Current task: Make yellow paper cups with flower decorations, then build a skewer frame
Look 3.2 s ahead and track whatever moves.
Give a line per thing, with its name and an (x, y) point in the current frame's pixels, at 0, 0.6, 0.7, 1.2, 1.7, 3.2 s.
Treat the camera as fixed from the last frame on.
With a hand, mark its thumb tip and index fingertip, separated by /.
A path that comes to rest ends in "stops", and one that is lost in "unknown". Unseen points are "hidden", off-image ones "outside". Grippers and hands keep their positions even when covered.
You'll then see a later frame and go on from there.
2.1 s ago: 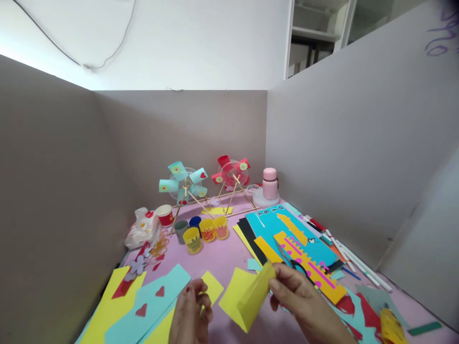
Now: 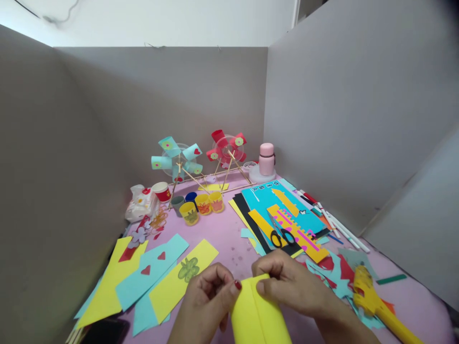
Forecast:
right hand: (255, 289)/(274, 299) (257, 289)/(274, 295) (258, 289)/(273, 296) (256, 289)/(273, 295) (256, 290)/(271, 296) (243, 280)/(263, 298)

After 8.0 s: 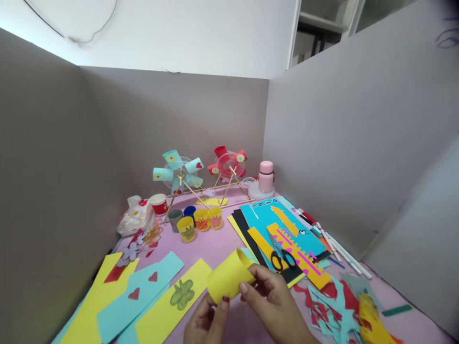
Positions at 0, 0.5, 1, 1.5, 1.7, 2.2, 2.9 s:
yellow paper cup with orange flower: (231, 277) (231, 275) (236, 280) (240, 284) (239, 285) (228, 290) (231, 283)

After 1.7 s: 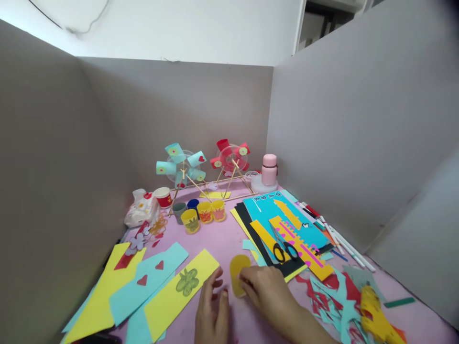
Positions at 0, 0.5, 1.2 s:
yellow paper cup with orange flower: (240, 275) (230, 279) (233, 273)
left hand: (224, 289)/(220, 272) (209, 285)/(214, 283) (210, 295)/(213, 288)
right hand: (244, 282)/(240, 289) (251, 275)/(241, 282) (246, 264)/(250, 278)

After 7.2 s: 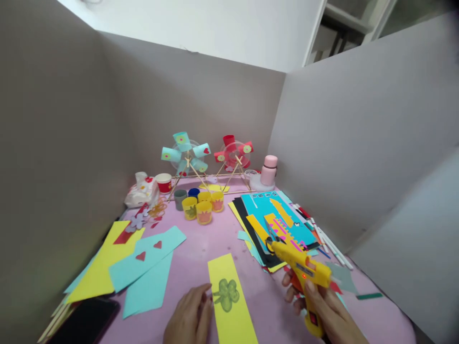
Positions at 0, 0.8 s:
yellow hot glue gun: (304, 270) (235, 267)
right hand: (301, 281)/(284, 282) (231, 270)/(239, 291)

